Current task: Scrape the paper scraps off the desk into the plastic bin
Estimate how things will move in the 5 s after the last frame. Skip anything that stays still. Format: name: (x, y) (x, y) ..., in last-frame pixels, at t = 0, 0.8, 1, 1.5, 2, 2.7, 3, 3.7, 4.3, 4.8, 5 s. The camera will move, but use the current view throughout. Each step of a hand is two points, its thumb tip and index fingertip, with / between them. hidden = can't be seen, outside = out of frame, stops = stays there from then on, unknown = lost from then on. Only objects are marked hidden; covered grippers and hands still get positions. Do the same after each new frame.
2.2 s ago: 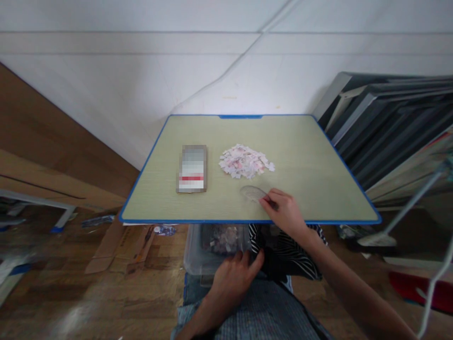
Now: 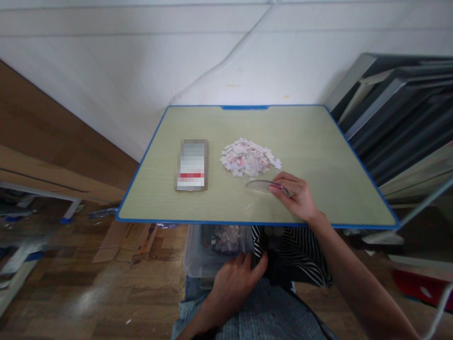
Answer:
clear plastic protractor: (265, 186) (268, 184) (268, 177) (266, 185) (264, 188) (275, 181) (272, 180) (278, 181) (275, 179) (279, 182) (286, 183)
right hand: (270, 187)/(268, 192) (271, 185)/(271, 189) (274, 181)/(274, 186) (271, 186)/(273, 193) (270, 189)/(272, 195) (278, 184)/(281, 191) (277, 183)/(279, 188) (281, 182)/(281, 187) (280, 182)/(280, 188) (283, 184)/(279, 185) (292, 186)/(289, 188)

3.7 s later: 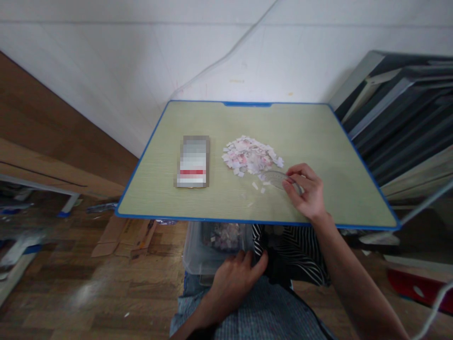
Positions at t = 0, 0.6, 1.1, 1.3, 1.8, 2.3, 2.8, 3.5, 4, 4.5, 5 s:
clear plastic protractor: (280, 179) (277, 178) (281, 181) (288, 182) (288, 204) (297, 204) (305, 207) (308, 204) (242, 195) (236, 204) (260, 177)
right hand: (283, 181)/(283, 186) (282, 181)/(282, 187) (285, 183)/(281, 184) (294, 185)/(291, 187) (301, 202)/(289, 204) (308, 204)/(305, 208) (317, 212)/(312, 214) (317, 210)/(314, 212) (250, 199)/(254, 208) (245, 204)/(249, 209) (267, 179)/(272, 186)

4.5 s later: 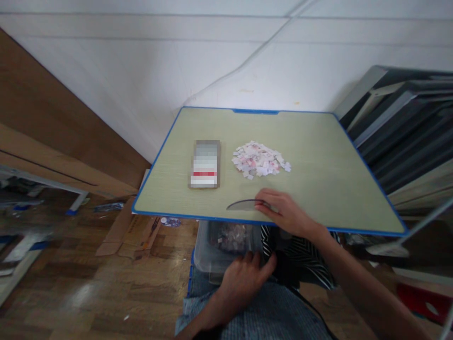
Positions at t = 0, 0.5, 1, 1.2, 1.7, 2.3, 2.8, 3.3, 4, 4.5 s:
clear plastic protractor: (246, 205) (269, 180) (277, 182) (281, 181) (281, 188) (266, 199) (283, 200) (300, 202) (261, 198) (262, 181)
right hand: (255, 205)/(258, 210) (275, 182)/(280, 189) (284, 183)/(291, 192) (288, 182)/(296, 191) (287, 188)/(296, 197) (274, 199)/(281, 207) unknown

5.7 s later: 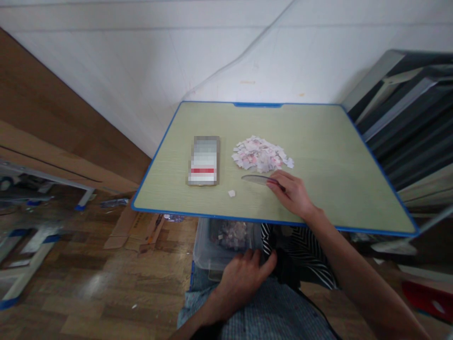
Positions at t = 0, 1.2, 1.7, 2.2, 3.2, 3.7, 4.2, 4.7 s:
clear plastic protractor: (260, 179) (249, 191) (249, 192) (255, 189) (258, 188) (252, 192) (258, 187) (263, 186)
right hand: (268, 185)/(267, 190) (255, 195)/(255, 198) (256, 196)/(259, 200) (260, 191)/(263, 197) (265, 190)/(272, 200) (258, 195)/(262, 200) (265, 188)/(271, 195) (269, 186)/(277, 194)

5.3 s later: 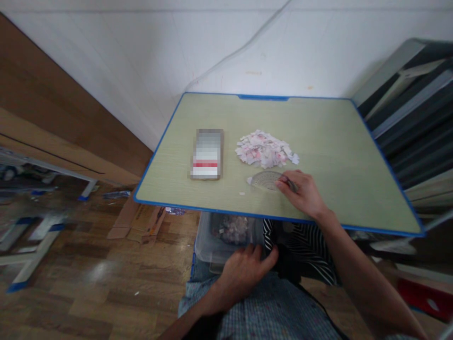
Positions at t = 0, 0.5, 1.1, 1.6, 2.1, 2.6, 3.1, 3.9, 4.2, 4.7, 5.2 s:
clear plastic protractor: (269, 180) (269, 180) (265, 185) (267, 187) (276, 183) (277, 177) (287, 184) (279, 189) (301, 179) (305, 205) (316, 214)
right hand: (277, 182)/(284, 190) (276, 181)/(282, 190) (275, 184)/(280, 189) (275, 187)/(280, 192) (286, 185)/(291, 191) (285, 179)/(289, 187) (292, 184)/(301, 193) (287, 189)/(296, 198) (314, 184)/(315, 189) (318, 206)/(318, 213) (329, 216)/(329, 223)

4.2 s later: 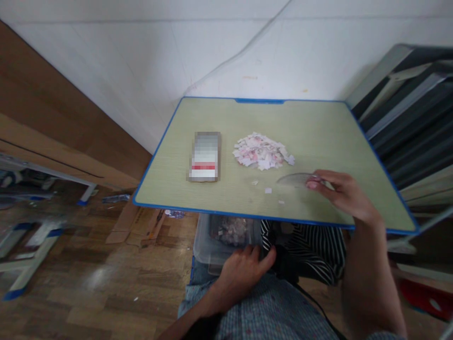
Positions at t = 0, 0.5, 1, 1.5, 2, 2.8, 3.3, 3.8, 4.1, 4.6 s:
clear plastic protractor: (297, 179) (301, 205) (312, 214) (290, 180) (241, 203) (299, 220) (278, 163) (272, 169) (267, 171) (271, 171)
right hand: (309, 184)/(311, 189) (314, 206)/(314, 213) (325, 215)/(325, 223) (298, 185)/(300, 193) (248, 205)/(253, 211) (309, 221)/(310, 228) (291, 168)/(291, 175) (281, 172)/(277, 176) (275, 173)/(273, 178) (278, 176)/(278, 182)

